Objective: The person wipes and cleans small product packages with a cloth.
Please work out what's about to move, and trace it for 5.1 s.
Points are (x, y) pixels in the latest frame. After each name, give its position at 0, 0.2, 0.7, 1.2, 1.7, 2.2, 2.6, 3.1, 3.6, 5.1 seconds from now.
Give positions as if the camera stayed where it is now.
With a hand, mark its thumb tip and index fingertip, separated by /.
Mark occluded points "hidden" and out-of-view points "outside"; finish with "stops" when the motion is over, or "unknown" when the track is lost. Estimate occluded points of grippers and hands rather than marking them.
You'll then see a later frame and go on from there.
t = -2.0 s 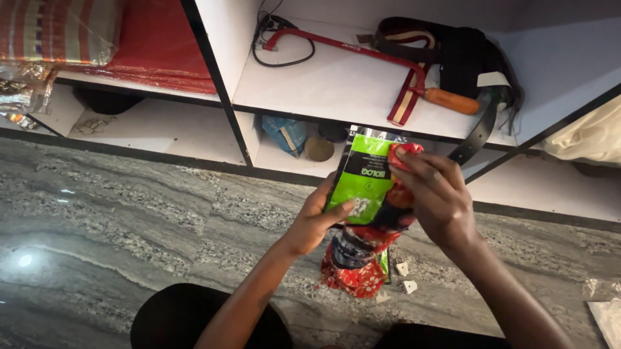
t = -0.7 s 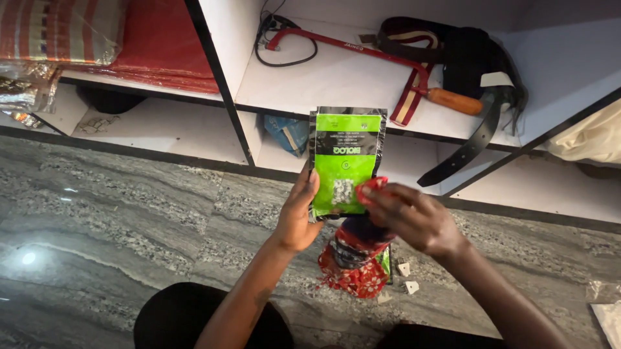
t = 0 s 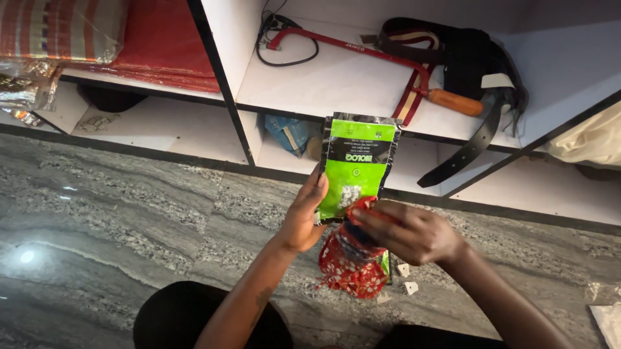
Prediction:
green and black product packet: (356, 168) (368, 178) (374, 184) (376, 188) (363, 174) (351, 165) (353, 164) (361, 172) (370, 176) (380, 176)
red and navy floral cloth: (354, 250) (364, 241) (364, 243) (366, 241) (354, 245) (352, 245) (352, 243) (353, 244) (351, 252) (359, 248)
left hand: (321, 180)/(341, 159) (337, 190)/(355, 170) (331, 193)/(362, 184) (335, 192)/(370, 184) (310, 177)/(357, 165) (291, 175)/(333, 156) (291, 175)/(335, 155) (304, 180)/(348, 161) (312, 187)/(359, 171) (364, 220)/(368, 180)
right hand: (372, 223)/(359, 220) (403, 205)/(382, 179) (399, 210)/(377, 174) (390, 202)/(384, 174) (375, 217)/(359, 200) (380, 210)/(363, 196) (377, 213)/(360, 191) (373, 218)/(362, 192) (373, 209)/(350, 201) (374, 210)/(367, 192)

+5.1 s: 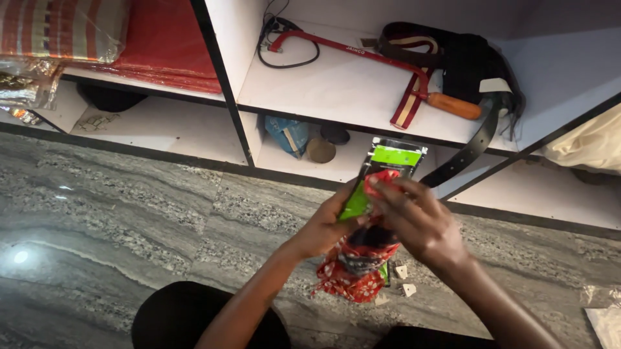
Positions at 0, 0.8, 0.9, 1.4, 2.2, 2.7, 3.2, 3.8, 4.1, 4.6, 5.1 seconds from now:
green and black product packet: (381, 177) (368, 175) (363, 171) (351, 165) (361, 191) (369, 173) (368, 169) (368, 172) (380, 181) (379, 182) (371, 175)
red and navy floral cloth: (360, 249) (359, 249) (351, 252) (350, 254) (352, 260) (353, 255) (353, 250) (357, 247) (352, 261) (354, 256) (351, 254)
left hand: (365, 221)/(369, 182) (353, 203)/(359, 172) (342, 195)/(348, 166) (331, 190)/(336, 164) (342, 188)/(354, 190) (337, 189)/(350, 173) (332, 186)/(349, 174) (328, 186)/(351, 180) (327, 189)/(368, 182) (330, 197)/(358, 181) (338, 192)/(352, 174)
right hand: (375, 211)/(368, 193) (374, 208)/(376, 188) (371, 215)/(356, 210) (359, 218)/(347, 209) (358, 232)/(346, 219) (365, 225)/(350, 209) (375, 209)/(359, 201) (384, 219)/(365, 197) (358, 235)/(349, 220) (369, 223)/(351, 211) (367, 226)/(354, 212)

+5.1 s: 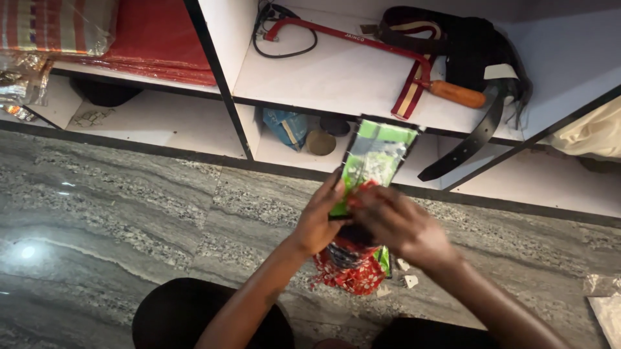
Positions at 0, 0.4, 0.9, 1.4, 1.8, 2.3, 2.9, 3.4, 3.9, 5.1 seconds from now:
green and black product packet: (372, 168) (364, 160) (382, 171) (380, 184) (377, 181) (375, 171) (370, 166) (380, 170) (377, 170) (369, 166)
red and navy floral cloth: (351, 249) (353, 247) (359, 243) (372, 236) (371, 236) (363, 238) (364, 237) (356, 248) (355, 249) (363, 236)
left hand: (337, 186)/(352, 168) (328, 180)/(349, 164) (355, 202)/(363, 173) (366, 219)/(371, 178) (361, 218)/(365, 176) (356, 213)/(356, 165) (344, 220)/(347, 160) (357, 228)/(364, 168) (353, 225)/(358, 165) (345, 224)/(347, 162)
right hand: (367, 221)/(354, 207) (373, 216)/(357, 203) (381, 204)/(373, 193) (392, 184)/(396, 165) (389, 190)/(393, 172) (380, 199)/(380, 182) (385, 195)/(382, 171) (376, 207)/(365, 190) (367, 212)/(360, 193) (387, 188)/(384, 173)

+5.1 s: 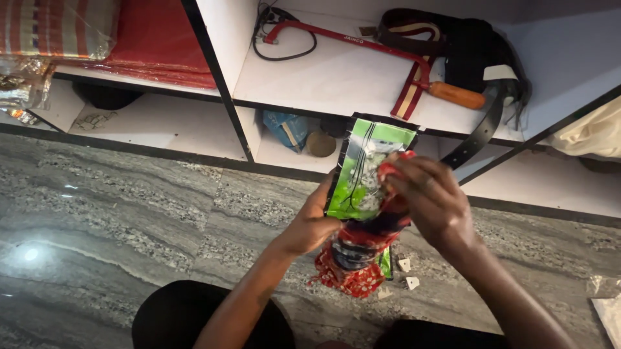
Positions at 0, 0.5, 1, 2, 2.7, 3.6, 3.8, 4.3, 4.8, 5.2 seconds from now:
green and black product packet: (369, 168) (376, 177) (381, 184) (375, 170) (359, 159) (374, 180) (380, 176) (383, 178) (379, 190) (377, 184)
red and navy floral cloth: (363, 238) (371, 237) (371, 239) (349, 256) (355, 240) (370, 236) (360, 246) (356, 248) (374, 239) (375, 235)
left hand: (345, 226)/(346, 164) (354, 229)/(359, 171) (349, 235)/(368, 183) (357, 222)/(356, 168) (332, 221)/(334, 160) (341, 233)/(360, 177) (349, 231)/(362, 177) (350, 229)/(362, 177) (345, 239)/(368, 187) (342, 236)/(362, 179)
right hand: (386, 190)/(383, 174) (399, 173)/(397, 161) (401, 184)/(398, 162) (363, 216)/(348, 209) (385, 204)/(374, 187) (399, 180)/(404, 164) (387, 201)/(373, 193) (382, 214)/(365, 203) (395, 188)/(396, 173) (416, 179)/(410, 159)

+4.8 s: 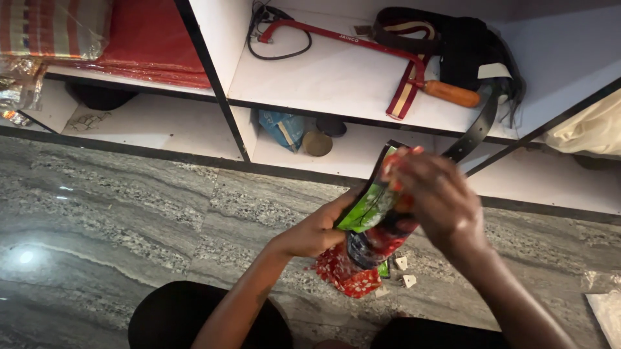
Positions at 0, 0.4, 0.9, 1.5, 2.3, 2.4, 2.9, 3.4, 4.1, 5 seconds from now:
green and black product packet: (377, 190) (375, 183) (372, 173) (374, 172) (375, 171) (371, 167) (361, 160) (366, 168) (378, 174) (383, 182)
red and navy floral cloth: (373, 238) (373, 235) (351, 248) (351, 248) (346, 254) (349, 248) (354, 243) (364, 238) (356, 245) (359, 245)
left hand: (343, 239)/(365, 187) (341, 236)/(360, 179) (346, 224)/(354, 173) (354, 226)/(358, 172) (347, 229)/(351, 159) (344, 228)/(348, 162) (336, 222)/(338, 162) (334, 228)/(343, 165) (347, 230)/(361, 180) (347, 237)/(367, 183)
right hand: (393, 188)/(394, 173) (414, 178)/(407, 158) (386, 214)/(360, 204) (383, 205)/(357, 200) (363, 228)/(348, 221) (371, 220)/(358, 208) (385, 212)/(376, 197) (397, 194)/(397, 181) (376, 215)/(371, 201) (383, 212)/(374, 195)

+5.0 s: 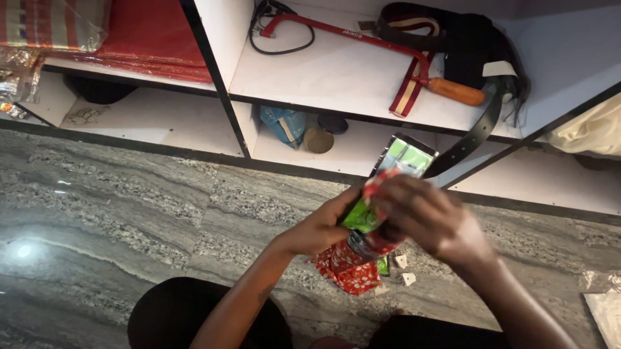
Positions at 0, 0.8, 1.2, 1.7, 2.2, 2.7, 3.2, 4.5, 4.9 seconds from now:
green and black product packet: (386, 180) (376, 173) (373, 168) (374, 168) (382, 182) (381, 172) (366, 160) (364, 167) (335, 157)
red and navy floral cloth: (361, 244) (370, 234) (354, 242) (356, 240) (374, 237) (350, 249) (351, 248) (355, 247) (348, 243)
left hand: (349, 235)/(370, 182) (344, 228)/(359, 171) (348, 224)/(358, 169) (346, 224)/(358, 169) (352, 234)/(369, 182) (358, 223)/(365, 174) (343, 213)/(343, 161) (351, 213)/(354, 190) (340, 189)/(333, 169)
right hand: (386, 211)/(378, 194) (410, 185)/(404, 166) (378, 210)/(375, 192) (382, 204)/(380, 183) (398, 189)/(400, 166) (367, 227)/(356, 211) (361, 220)/(353, 211) (381, 208)/(370, 203) (371, 253)/(373, 215)

